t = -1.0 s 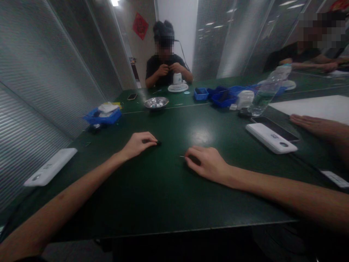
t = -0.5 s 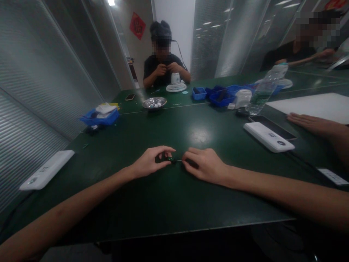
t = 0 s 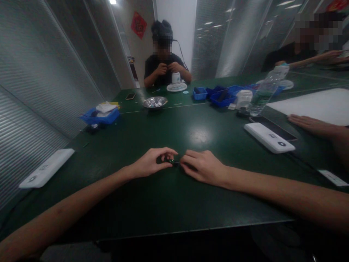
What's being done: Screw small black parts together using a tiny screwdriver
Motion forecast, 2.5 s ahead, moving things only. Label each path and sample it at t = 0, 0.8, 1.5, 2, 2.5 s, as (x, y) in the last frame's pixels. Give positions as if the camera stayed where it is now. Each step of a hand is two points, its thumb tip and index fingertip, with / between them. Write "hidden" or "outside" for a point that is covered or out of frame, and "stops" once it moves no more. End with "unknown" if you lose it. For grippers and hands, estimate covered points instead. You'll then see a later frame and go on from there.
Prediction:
small black plastic part: (174, 163) (176, 164) (174, 162) (166, 156) (103, 133)
left hand: (172, 166)/(177, 156) (172, 168)/(179, 150) (170, 165)/(173, 163) (161, 160)/(164, 159) (102, 135)/(101, 133)

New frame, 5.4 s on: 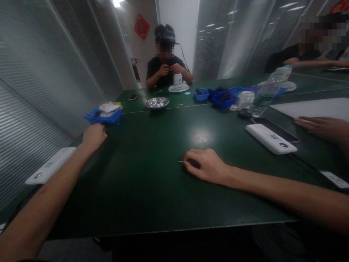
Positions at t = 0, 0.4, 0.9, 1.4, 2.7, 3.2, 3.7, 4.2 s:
left hand: (106, 134)/(106, 134) (105, 133)/(104, 134) (104, 133)/(105, 134) (107, 132)/(104, 134) (108, 131)/(103, 133) (107, 131)/(104, 133) (112, 131)/(109, 132) (170, 159)/(174, 158)

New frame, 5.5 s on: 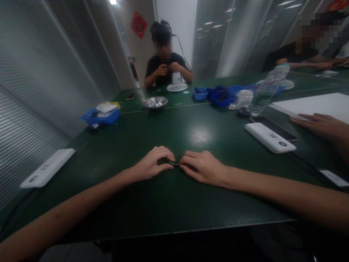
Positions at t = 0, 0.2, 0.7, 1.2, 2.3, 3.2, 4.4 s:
tiny screwdriver: (178, 164) (178, 163) (179, 164) (179, 165) (179, 163) (180, 157) (183, 153)
small black plastic part: (174, 164) (175, 165) (176, 165) (175, 164) (177, 166) (176, 164) (113, 134)
left hand: (173, 168)/(174, 165) (175, 169)/(173, 166) (177, 169)/(176, 167) (176, 167)/(175, 166) (178, 172)/(177, 167) (175, 169)/(174, 165) (111, 136)/(111, 133)
right hand: (184, 168)/(181, 166) (184, 167)/(182, 166) (184, 168)/(182, 166) (184, 168)/(183, 167) (184, 167)/(183, 165) (185, 161)/(184, 161) (188, 156)/(187, 158)

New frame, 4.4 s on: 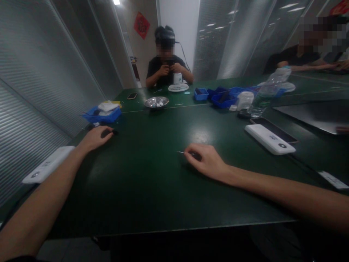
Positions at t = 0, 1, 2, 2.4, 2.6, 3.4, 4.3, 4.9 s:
tiny screwdriver: (183, 152) (183, 153) (183, 155) (182, 155) (182, 155) (182, 155) (182, 163) (182, 164)
small black plastic part: hidden hidden hidden hidden hidden (137, 135) (175, 163) (175, 164)
left hand: (112, 134)/(112, 131) (110, 131)/(109, 130) (112, 133)/(111, 133) (113, 132)/(113, 131) (112, 132)/(113, 133) (136, 136)/(137, 136) (174, 167)/(176, 164) (174, 167)/(176, 164)
right hand: (188, 155)/(186, 157) (187, 156)/(186, 157) (187, 157)/(186, 158) (187, 158)/(185, 159) (186, 159)/(186, 159) (186, 158)/(186, 159) (188, 165)/(187, 165) (188, 167)/(188, 167)

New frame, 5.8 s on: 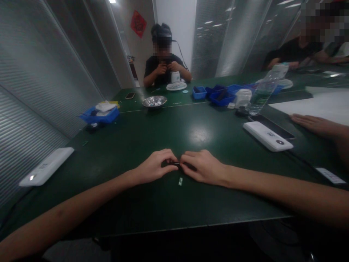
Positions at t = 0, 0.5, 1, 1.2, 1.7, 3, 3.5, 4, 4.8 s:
tiny screwdriver: (179, 163) (182, 156) (182, 154) (182, 155) stops
small black plastic part: (176, 165) (165, 151) (155, 141) (155, 141) (144, 135) (106, 129) hidden hidden hidden
left hand: (178, 170)/(177, 167) (165, 153)/(166, 150) (172, 199)/(190, 200) (171, 185)/(187, 190) (137, 140)/(143, 139) (102, 127)/(97, 125) (107, 128)/(103, 128) (107, 129)/(106, 128) (109, 130)/(107, 131)
right hand: (183, 167)/(184, 168) (186, 159)/(186, 160) (186, 157)/(187, 157) (186, 157)/(186, 158) (186, 158)/(186, 158) stops

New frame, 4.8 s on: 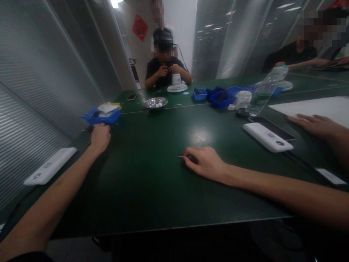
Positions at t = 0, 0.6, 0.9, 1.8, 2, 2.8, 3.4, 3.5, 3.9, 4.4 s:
small black plastic part: hidden (114, 131) (167, 149) (172, 158) (173, 159) (175, 159) (177, 158) (176, 156) (128, 132) (111, 131)
left hand: (111, 131)/(109, 131) (116, 131)/(117, 130) (162, 149)/(166, 148) (170, 158)/(175, 152) (170, 159)/(174, 151) (174, 165)/(180, 154) (174, 162)/(184, 152) (170, 158)/(181, 151) (127, 135)/(130, 130) (107, 133)/(108, 128)
right hand: (186, 159)/(186, 159) (185, 160)/(185, 159) (185, 160)/(184, 158) (184, 163)/(181, 162) (184, 163)/(181, 161) (181, 162)/(178, 158) (187, 158)/(189, 158) stops

